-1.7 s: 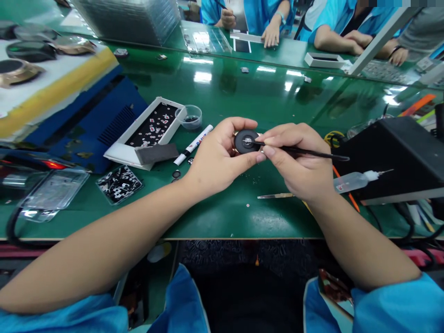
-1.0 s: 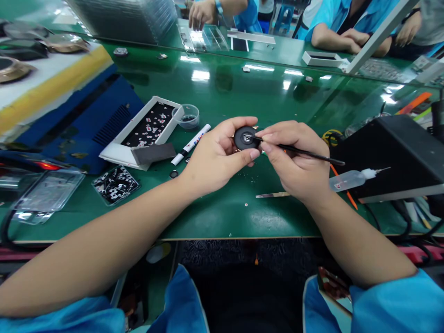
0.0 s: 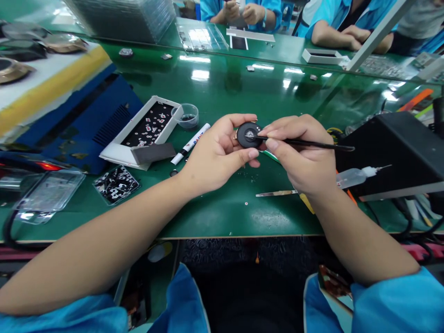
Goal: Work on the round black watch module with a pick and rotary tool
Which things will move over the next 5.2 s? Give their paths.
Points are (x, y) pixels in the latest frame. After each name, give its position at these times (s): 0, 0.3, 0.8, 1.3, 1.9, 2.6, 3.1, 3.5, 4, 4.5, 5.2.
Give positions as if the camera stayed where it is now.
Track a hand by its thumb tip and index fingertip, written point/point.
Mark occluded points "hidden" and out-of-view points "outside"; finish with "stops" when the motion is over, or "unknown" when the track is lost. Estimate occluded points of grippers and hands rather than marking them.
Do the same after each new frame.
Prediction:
right hand: (266, 144)/(267, 144) (265, 146)/(265, 147) (264, 149)/(266, 149) (264, 147)/(266, 148) (264, 148)/(265, 148) (263, 146)/(265, 148) (262, 148)/(262, 151) stops

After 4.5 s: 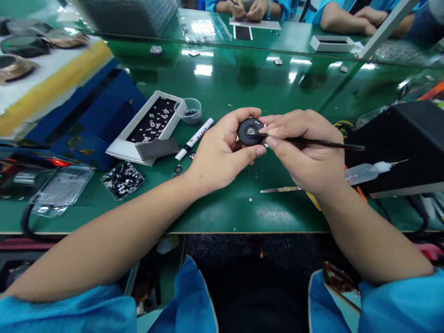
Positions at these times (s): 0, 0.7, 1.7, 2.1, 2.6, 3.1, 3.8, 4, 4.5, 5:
round black watch module: (250, 132) (250, 132) (252, 134) (252, 135) (252, 138) stops
long black tweezer-like pick: (309, 142) (309, 141) (312, 134) (311, 136) (311, 134) (308, 134) (310, 135) (307, 132) (308, 132) (311, 133)
left hand: (270, 151)/(261, 113) (270, 153)/(260, 113) (269, 157)/(263, 113) (270, 156)/(264, 115) (265, 156)/(267, 122) (254, 158)/(267, 129) (256, 159)/(268, 129) stops
right hand: (266, 142)/(265, 144) (268, 140)/(267, 143) (268, 136)/(272, 136) (266, 140)/(275, 138) (266, 141)/(273, 139) (263, 141)/(273, 143) (266, 142)/(273, 144) (265, 139)/(272, 142) (265, 140)/(272, 142) (265, 142)/(276, 145)

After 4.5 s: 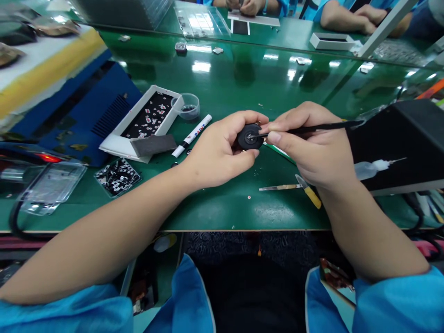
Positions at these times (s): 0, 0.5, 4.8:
left hand: (256, 158)/(267, 125) (256, 158)/(268, 126) (260, 132)/(258, 123)

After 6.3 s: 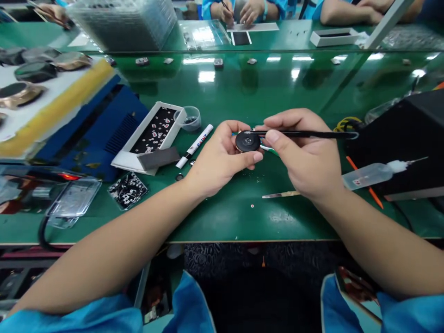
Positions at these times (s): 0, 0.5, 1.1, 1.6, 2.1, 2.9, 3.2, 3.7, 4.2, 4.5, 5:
long black tweezer-like pick: (302, 134) (297, 140) (296, 144) (294, 148) stops
left hand: (271, 165)/(248, 130) (268, 163)/(247, 125) (270, 162)/(254, 121) (272, 159)/(255, 128) (271, 163)/(254, 130) (271, 161)/(254, 130) (271, 160)/(253, 130) (265, 160)/(252, 129) (264, 159)/(252, 130) (264, 160)/(251, 129) (269, 158)/(249, 126)
right hand: (264, 133)/(266, 128) (261, 139)/(257, 139) (258, 148)/(250, 145) (258, 149)/(251, 151) (259, 149)/(252, 151) (257, 150)/(251, 152) (258, 151)/(251, 153) (258, 151)/(251, 155) (258, 150)/(252, 153) (258, 151)/(252, 155) (258, 147)/(251, 152)

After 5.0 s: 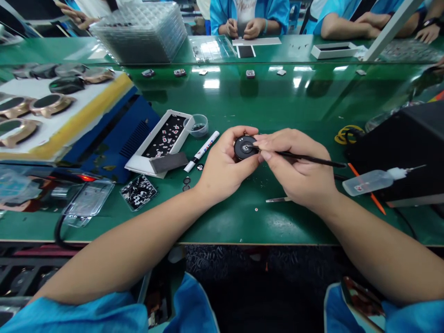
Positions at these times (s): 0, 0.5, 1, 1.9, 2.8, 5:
round black watch module: (246, 148) (248, 147) (251, 145) (251, 146) (251, 146) (261, 145)
long black tweezer-like pick: (297, 156) (298, 155) (302, 153) (303, 151) (305, 150) hidden
left hand: (273, 163)/(255, 134) (272, 166)/(257, 131) (275, 167)/(258, 128) (276, 169)/(254, 134) (274, 170)/(254, 133) (276, 162)/(269, 127)

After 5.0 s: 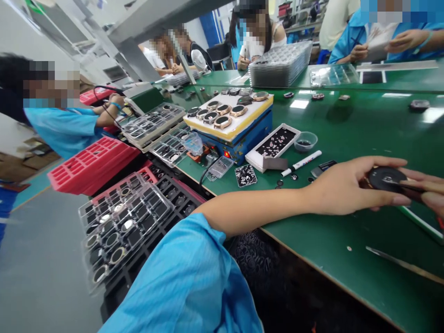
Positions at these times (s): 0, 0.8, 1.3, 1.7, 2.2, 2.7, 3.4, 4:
left hand: (416, 208)/(402, 164) (429, 216)/(404, 171) (416, 209)/(398, 165) (416, 214)/(397, 164) (419, 217)/(394, 164) (424, 218)/(393, 163) (433, 217)/(397, 165) (429, 213)/(395, 163)

